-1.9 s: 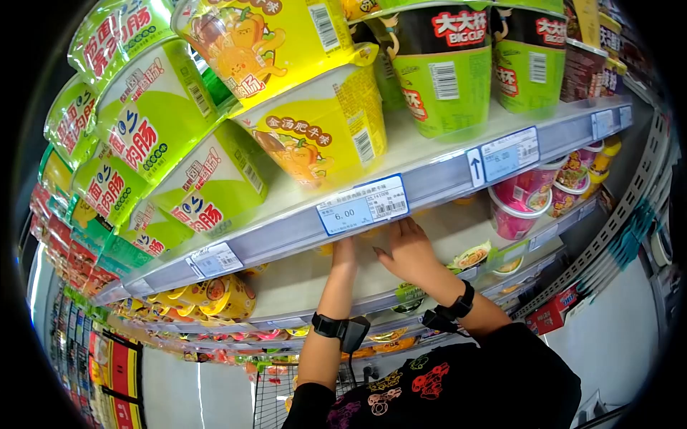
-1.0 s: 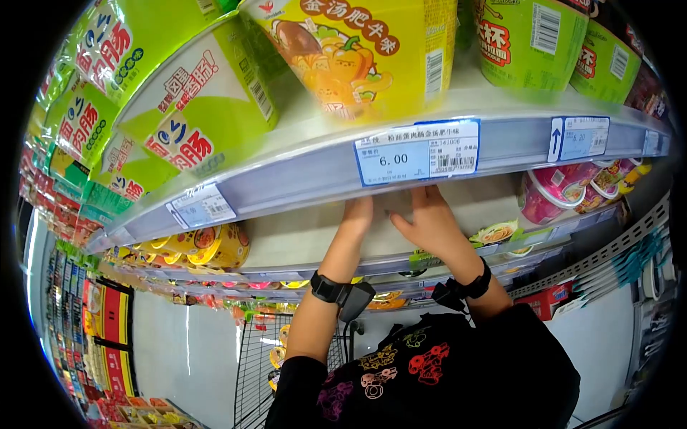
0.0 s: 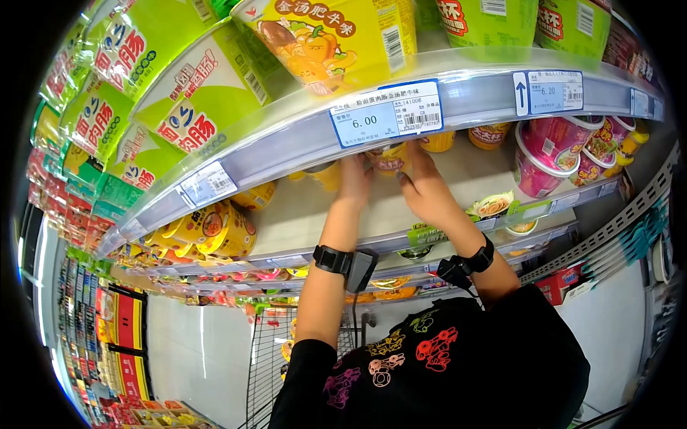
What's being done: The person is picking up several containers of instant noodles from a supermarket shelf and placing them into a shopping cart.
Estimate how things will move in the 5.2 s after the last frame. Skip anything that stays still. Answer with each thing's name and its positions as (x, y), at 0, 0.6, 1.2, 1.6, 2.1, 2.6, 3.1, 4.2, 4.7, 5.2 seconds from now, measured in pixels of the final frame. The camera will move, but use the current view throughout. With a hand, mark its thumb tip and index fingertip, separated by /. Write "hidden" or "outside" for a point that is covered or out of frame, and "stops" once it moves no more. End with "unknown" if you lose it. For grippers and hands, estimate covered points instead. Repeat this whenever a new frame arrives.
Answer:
yellow Big Cup noodle cup with black band: (390, 159) (395, 162) (399, 185) (359, 237) (307, 283) (284, 313) (272, 360) (316, 354) (314, 358) (310, 356)
left hand: (345, 136)/(364, 131) (387, 178)/(357, 150) (420, 227)/(373, 168) (369, 327)/(342, 203) (215, 328)/(280, 243) (239, 333)/(203, 293) (256, 364)/(244, 359) (316, 361)/(324, 358) (314, 366)/(320, 367) (303, 359)/(308, 367)
right hand: (403, 175)/(413, 135) (405, 176)/(424, 129) (416, 176)/(437, 127) (400, 220)/(399, 161) (351, 239)/(332, 231) (314, 271)/(307, 265) (270, 347)/(256, 332) (307, 349)/(314, 348) (314, 352)/(322, 344) (301, 351)/(300, 347)

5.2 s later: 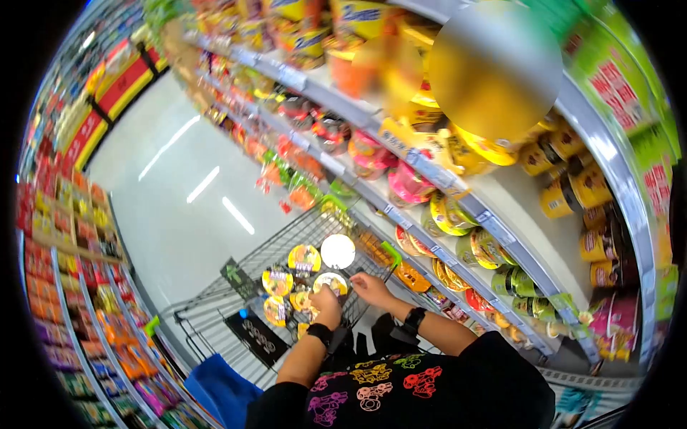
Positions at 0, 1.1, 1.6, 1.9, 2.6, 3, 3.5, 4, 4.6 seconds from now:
yellow Big Cup noodle cup with black band: (331, 285) hidden hidden hidden hidden hidden hidden hidden (318, 299)
yellow noodle cup with black rim: hidden (578, 202) (583, 203) (585, 204) (593, 205) (610, 236) (575, 272) (473, 272) (318, 256)
left hand: (324, 284)/(315, 292) (585, 177)/(575, 159) (598, 187)/(590, 173) (596, 196)/(592, 182) (593, 215)/(583, 188) (602, 263)/(597, 221) (578, 279)/(589, 240) (485, 265)/(476, 228) (282, 277)/(293, 251)
right hand: (353, 286)/(352, 279) (593, 202)/(607, 196) (594, 209)/(598, 195) (594, 212)/(598, 195) (585, 220)/(604, 198) (603, 258)/(622, 220) (592, 262)/(569, 242) (498, 262)/(471, 257) (350, 243)/(335, 219)

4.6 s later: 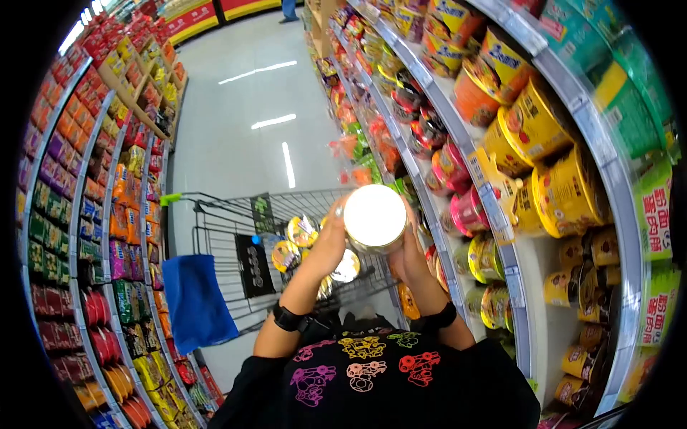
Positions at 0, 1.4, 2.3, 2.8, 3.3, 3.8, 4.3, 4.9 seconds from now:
yellow noodle cup with black rim: (375, 219) (351, 266) (373, 277) (368, 288) (372, 297) (370, 295) (367, 280) hidden
left hand: (340, 215)/(355, 204) (348, 260)/(348, 272) (361, 262)/(368, 279) (360, 267)/(364, 283) (367, 293)/(371, 305) (365, 291)/(366, 300) (339, 277)/(339, 289) (368, 275)/(365, 271)
right hand: (406, 223)/(403, 200) (356, 256)/(358, 258) (380, 259)/(387, 279) (375, 272)/(374, 286) (375, 282)/(371, 295) (373, 290)/(374, 297) (358, 284)/(365, 289) (369, 274)/(371, 268)

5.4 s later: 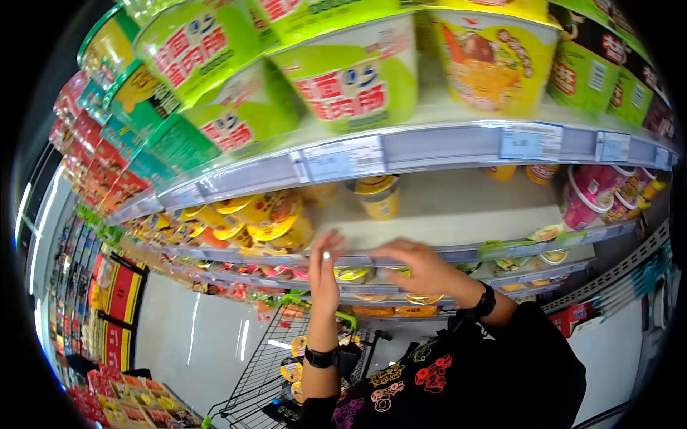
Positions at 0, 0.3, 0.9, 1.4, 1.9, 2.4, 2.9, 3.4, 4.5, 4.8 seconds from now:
yellow noodle cup with black rim: (378, 197) (378, 197) (386, 203) (394, 200) (388, 223) (286, 300) (305, 374) (319, 412) (313, 410) (305, 412)
left hand: (327, 252)/(328, 232) (358, 206)/(340, 187) (351, 177)/(354, 171) (413, 208)/(378, 179) (429, 271)/(411, 245) (326, 332)/(295, 315) (288, 386)/(291, 385) (306, 417)/(318, 419) (309, 409)/(314, 405) (297, 400)/(299, 406)
right hand: (386, 275)/(375, 250) (423, 196)/(414, 173) (435, 178)/(410, 173) (447, 170)/(418, 169) (443, 184)/(407, 188) (314, 278)/(300, 262) (296, 365)/(296, 369) (300, 410)/(306, 410) (319, 404)/(319, 397) (310, 385)/(312, 384)

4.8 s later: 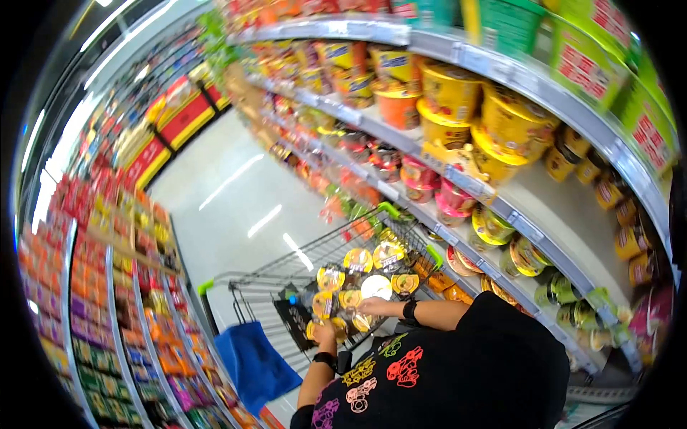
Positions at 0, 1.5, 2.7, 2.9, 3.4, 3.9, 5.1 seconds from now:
yellow Big Cup noodle cup with black band: hidden (630, 261) hidden hidden hidden (643, 251) (442, 238)
left hand: (326, 316)/(319, 322) (636, 207)/(635, 211) (641, 230)/(639, 229) (636, 241)/(633, 236) (632, 250)/(626, 235) (632, 266)/(639, 228) (409, 228)/(421, 192)
right hand: (358, 311)/(357, 309) (640, 268)/(651, 259) (643, 268)/(647, 260) (644, 269)/(648, 262) (631, 272)/(636, 264) (648, 281)/(653, 262) (472, 201)/(441, 200)

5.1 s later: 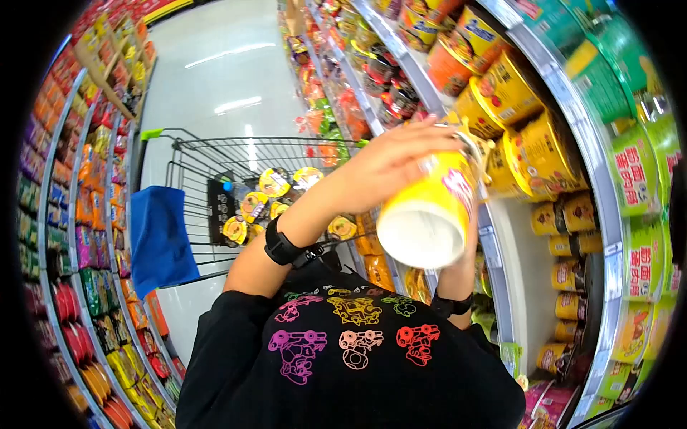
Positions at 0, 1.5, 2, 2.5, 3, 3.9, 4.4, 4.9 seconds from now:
yellow Big Cup noodle cup with black band: (432, 204) (376, 205) (326, 207) (290, 214) (271, 234) stops
left hand: (429, 167)/(454, 144) (360, 157)/(383, 141) (340, 170)/(325, 141) (268, 193)/(280, 192) (254, 223)/(266, 221) (253, 229)/(256, 229) (252, 228)/(256, 230) (258, 229)/(253, 230)
right hand: (481, 189)/(448, 168) (392, 201)/(367, 201) (363, 184)/(358, 170) (300, 216)/(306, 198) (288, 233)/(288, 220) (288, 246)/(281, 226) (282, 246)/(276, 220) (286, 234)/(286, 222)

